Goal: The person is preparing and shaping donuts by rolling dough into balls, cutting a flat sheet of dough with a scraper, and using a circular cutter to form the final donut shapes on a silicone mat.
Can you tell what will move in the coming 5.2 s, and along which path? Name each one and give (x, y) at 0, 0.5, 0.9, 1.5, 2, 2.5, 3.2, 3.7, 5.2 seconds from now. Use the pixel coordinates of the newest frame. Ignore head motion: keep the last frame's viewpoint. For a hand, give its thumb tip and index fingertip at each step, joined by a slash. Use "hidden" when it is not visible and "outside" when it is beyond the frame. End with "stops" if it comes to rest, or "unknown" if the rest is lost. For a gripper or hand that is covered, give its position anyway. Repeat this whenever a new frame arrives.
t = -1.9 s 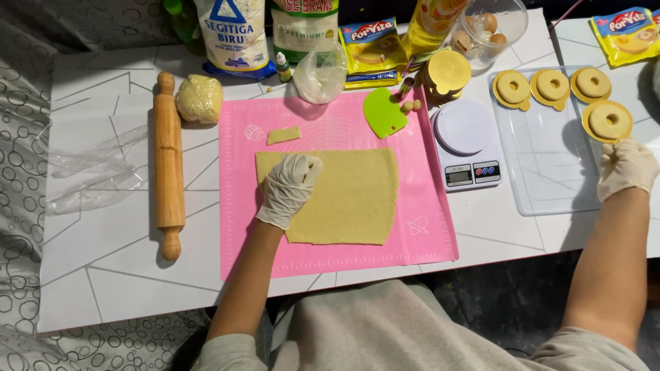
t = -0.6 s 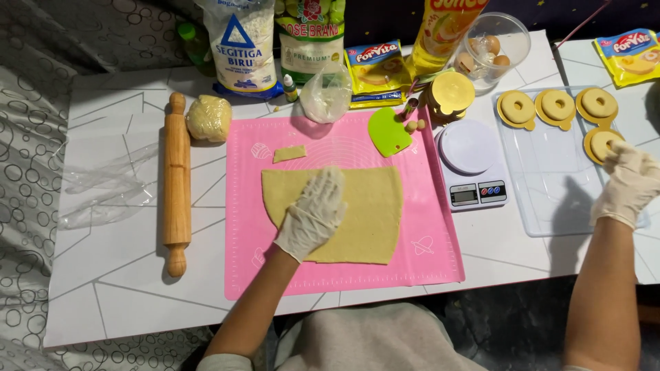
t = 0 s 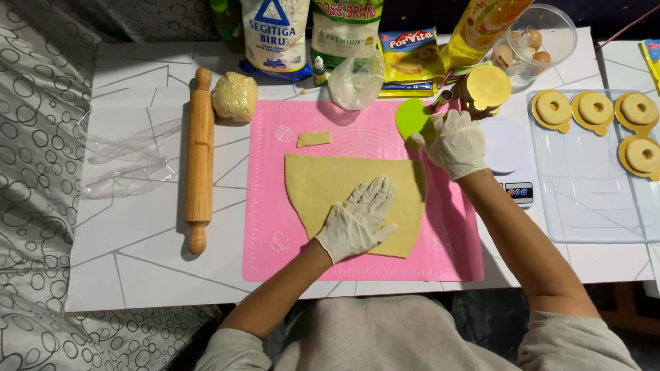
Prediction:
green plastic dough scraper: (412, 121) (403, 120) (306, 164) (293, 144) (298, 161) (318, 155) (300, 133) (343, 148) (332, 138)
left hand: (394, 226)/(392, 187) (307, 165)/(304, 144) (267, 154)/(268, 131) (265, 163)/(266, 138) (268, 161)/(276, 145) (270, 160)/(276, 146) (268, 156)/(274, 144) (280, 155)/(283, 146) (269, 155)/(275, 150)
right hand: (413, 139)/(438, 122) (401, 136)/(424, 112) (318, 162)/(318, 159) (302, 146)/(295, 138) (311, 170)/(310, 164) (331, 156)/(327, 148) (309, 135)/(315, 131) (354, 156)/(349, 123) (343, 146)/(340, 118)

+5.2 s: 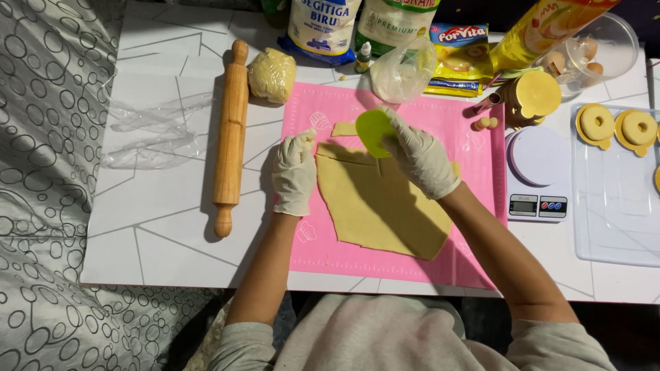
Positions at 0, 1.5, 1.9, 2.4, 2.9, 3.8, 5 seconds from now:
green plastic dough scraper: (376, 133) (346, 109) (417, 127) (426, 132) (437, 135) stops
long dough strip: (345, 155) (345, 155) (345, 155) (369, 162) (423, 146) (415, 150) (444, 196)
left hand: (307, 144)/(314, 139) (289, 141)/(294, 130) (326, 147)/(320, 144) (345, 144)/(340, 142) (414, 125)/(409, 114) (401, 145)/(397, 135) (434, 188)/(432, 180)
right hand: (385, 142)/(388, 113) (351, 116)/(352, 105) (435, 128)/(426, 103) (440, 127)/(446, 101) (423, 151)/(410, 145) (517, 186)/(515, 174) (448, 197)/(447, 196)

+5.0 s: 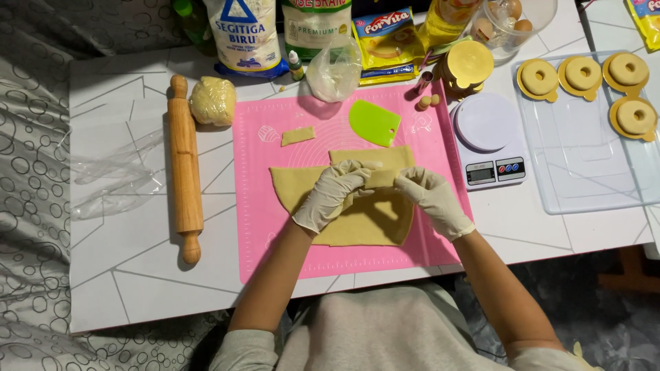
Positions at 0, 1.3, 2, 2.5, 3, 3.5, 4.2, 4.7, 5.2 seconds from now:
short dough strip: (298, 136) (298, 136) (298, 134) (358, 149) (455, 133) (500, 117) (489, 115) stops
long dough strip: (381, 179) (486, 117) stops
left hand: (376, 174)/(374, 166) (300, 157)/(295, 177) (292, 140)/(281, 131) (354, 143)/(348, 138) (356, 159)/(363, 161) (280, 168)/(284, 174) (281, 154)/(288, 182) (287, 152)/(289, 178) (288, 155)/(288, 178)
right hand: (394, 180)/(395, 178) (620, 111)/(594, 106) (611, 129)/(585, 126) (425, 155)/(414, 153) (455, 133)/(458, 132) (514, 99)/(507, 112) (592, 97)/(567, 100) (394, 146)/(393, 138) (370, 142)/(385, 98)

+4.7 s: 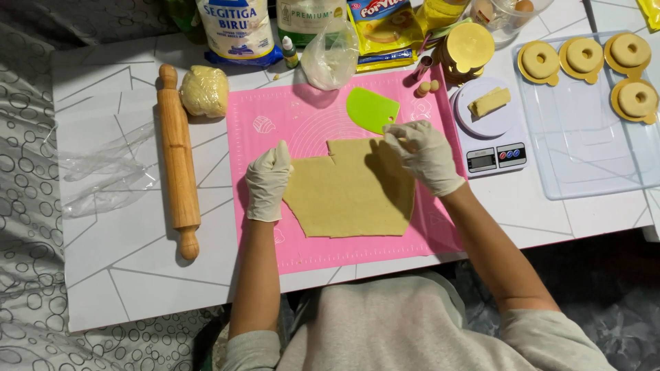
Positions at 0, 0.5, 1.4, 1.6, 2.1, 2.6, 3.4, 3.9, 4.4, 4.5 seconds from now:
green plastic dough scraper: (372, 110) (368, 107) (319, 151) (313, 131) (350, 117) (347, 110) (333, 141) (332, 146) (318, 131) (333, 113)
right hand: (393, 136)/(392, 128) (369, 132)/(384, 86) (331, 150)/(326, 144) (326, 135)/(320, 129) (361, 130)/(358, 101) (357, 127)/(357, 101) (353, 138)/(347, 136) (353, 143)/(347, 143) (329, 138)/(328, 133) (339, 122)/(342, 119)

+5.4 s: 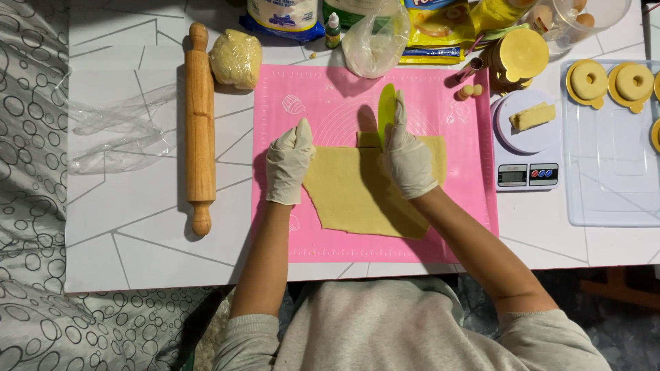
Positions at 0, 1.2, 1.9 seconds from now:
green plastic dough scraper: (387, 114) (414, 99) (414, 99)
small square dough piece: (369, 139) (367, 139) (517, 102)
right hand: (386, 126)/(399, 95) (368, 145)/(369, 135) (527, 96)/(514, 92)

